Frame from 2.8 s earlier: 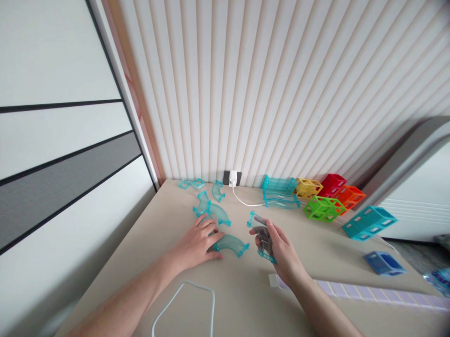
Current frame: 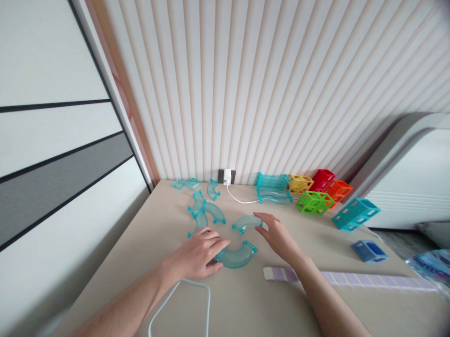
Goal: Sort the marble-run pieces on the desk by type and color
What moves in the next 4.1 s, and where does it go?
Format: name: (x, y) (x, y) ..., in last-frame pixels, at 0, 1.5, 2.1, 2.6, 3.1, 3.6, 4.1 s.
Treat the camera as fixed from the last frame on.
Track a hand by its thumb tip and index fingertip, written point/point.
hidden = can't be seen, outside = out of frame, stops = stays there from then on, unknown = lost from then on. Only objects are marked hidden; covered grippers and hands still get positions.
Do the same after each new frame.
translucent teal curved track piece: (237, 258) (223, 242) (226, 241) (223, 246) stops
left hand: (222, 263)/(230, 245) (204, 229)/(210, 226) (197, 238)/(208, 219) (200, 226)/(203, 220) (202, 221)/(206, 219) (199, 219)/(203, 215) (200, 223)/(204, 219)
right hand: (257, 226)/(251, 214) (237, 246)/(228, 236) (239, 251)/(232, 240) (237, 255)/(229, 242) (228, 243)/(222, 225) (224, 231)/(222, 217) (253, 218)/(248, 207)

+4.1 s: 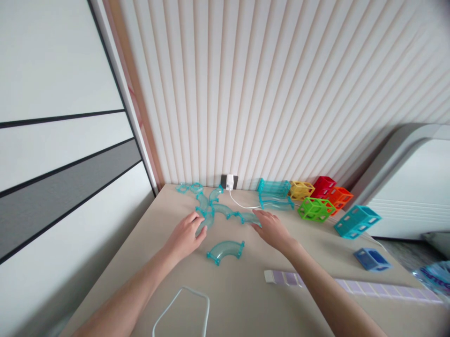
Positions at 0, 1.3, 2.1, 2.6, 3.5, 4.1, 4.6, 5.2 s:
translucent teal curved track piece: (226, 248) (226, 248) (226, 248) (226, 251) (230, 241) stops
translucent teal curved track piece: (252, 218) (256, 221) (229, 243) (226, 246) (230, 236) stops
left hand: (203, 226)/(207, 223) (204, 232)/(206, 229) (209, 230)/(212, 219) (220, 267)/(223, 239) (217, 246)/(219, 224) (216, 247)/(219, 224) (218, 248)/(219, 225) (201, 221)/(206, 210)
right hand: (254, 223)/(250, 212) (264, 222)/(258, 218) (238, 247)/(231, 233) (236, 257)/(230, 232) (241, 250)/(242, 232) (241, 248)/(243, 228) (242, 248)/(246, 228) (225, 213)/(223, 210)

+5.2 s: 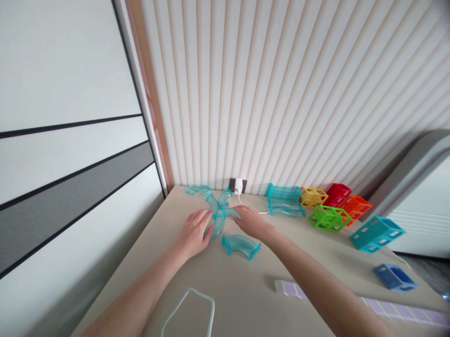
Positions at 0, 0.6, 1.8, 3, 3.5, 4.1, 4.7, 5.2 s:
translucent teal curved track piece: (230, 213) (233, 208) (234, 217) (240, 236) stops
left hand: (210, 225)/(215, 213) (214, 230)/(221, 220) (214, 230)/(223, 221) (228, 244)/(232, 229) (229, 247)/(232, 232) (228, 247)/(232, 231) (228, 248)/(232, 229) (224, 251)/(226, 221)
right hand: (234, 217)/(232, 214) (236, 218)/(238, 213) (243, 215)/(236, 214) (248, 251)/(247, 236) (250, 253)/(251, 233) (253, 252)/(255, 233) (252, 253)/(255, 228) (255, 256)/(266, 222)

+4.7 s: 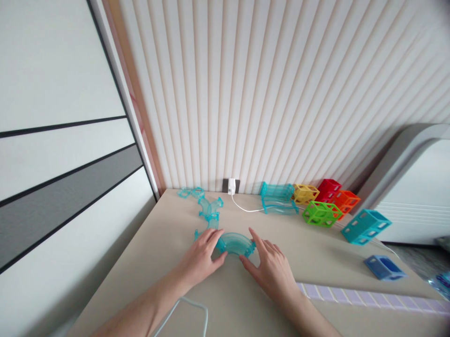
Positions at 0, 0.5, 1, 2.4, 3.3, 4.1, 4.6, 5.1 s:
translucent teal curved track piece: (236, 246) (236, 246) (235, 245) (238, 242) (272, 227) (290, 225) stops
translucent teal curved track piece: (236, 242) (236, 242) (235, 241) (238, 238) (271, 224) (290, 222) stops
translucent teal curved track piece: (236, 238) (236, 238) (235, 237) (239, 233) (272, 221) (290, 218) stops
left hand: (221, 250)/(225, 231) (218, 253)/(219, 222) (218, 252)/(219, 222) (223, 249)/(220, 243) (261, 233)/(255, 230) (280, 230)/(273, 223) (276, 230)/(270, 226) (212, 229)/(215, 226)
right hand: (246, 253)/(248, 228) (249, 256)/(259, 221) (249, 256)/(260, 223) (251, 250)/(256, 250) (283, 235)/(287, 237) (301, 233)/(303, 235) (305, 238)/(307, 233) (241, 246)/(236, 239)

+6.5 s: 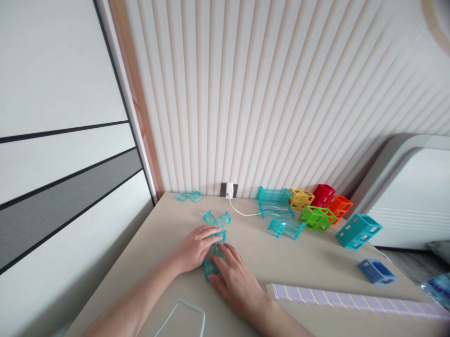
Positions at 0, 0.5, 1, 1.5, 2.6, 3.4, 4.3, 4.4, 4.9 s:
translucent teal curved track piece: (213, 256) (217, 255) (219, 254) (219, 257) (232, 244) (245, 232) (229, 240) (227, 241) (230, 236)
translucent teal curved track piece: (211, 227) (211, 232) (210, 234) (207, 235) (202, 224) stops
translucent teal curved track piece: (221, 221) (221, 221) (221, 221) (221, 221) (221, 221) (231, 249) (226, 252) (226, 250) (230, 250)
left hand: (208, 243)/(225, 239) (210, 236)/(219, 233) (204, 239)/(218, 233) (202, 238)/(213, 236) (201, 226)/(204, 218) (223, 253)/(221, 245) (223, 254)/(225, 233) (223, 254)/(223, 231) (221, 246)/(222, 233)
right hand: (212, 278)/(209, 262) (215, 282)/(210, 271) (224, 283)/(211, 273) (231, 272)/(219, 272) (236, 251)/(234, 246) (261, 236)/(251, 230) (229, 253)/(224, 250) (233, 249)/(229, 250) (239, 239)/(239, 230)

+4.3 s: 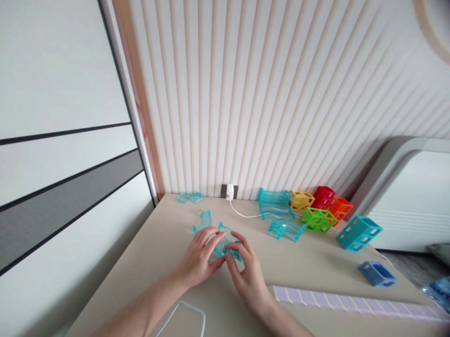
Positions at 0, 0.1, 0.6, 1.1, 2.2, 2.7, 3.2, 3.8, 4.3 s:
left hand: (223, 254)/(226, 234) (224, 255)/(224, 231) (221, 247)/(223, 234) (223, 256)/(225, 243) (220, 260)/(215, 245) (220, 257)/(214, 251) (220, 255)/(214, 252) (209, 238)/(211, 226) (198, 234)/(197, 228)
right hand: (230, 253)/(224, 251) (233, 250)/(229, 251) (240, 240)/(239, 230) (241, 253)/(237, 241) (245, 257)/(243, 240) (245, 259)/(243, 240) (244, 258)/(244, 239) (243, 259)/(245, 234) (251, 244)/(248, 237)

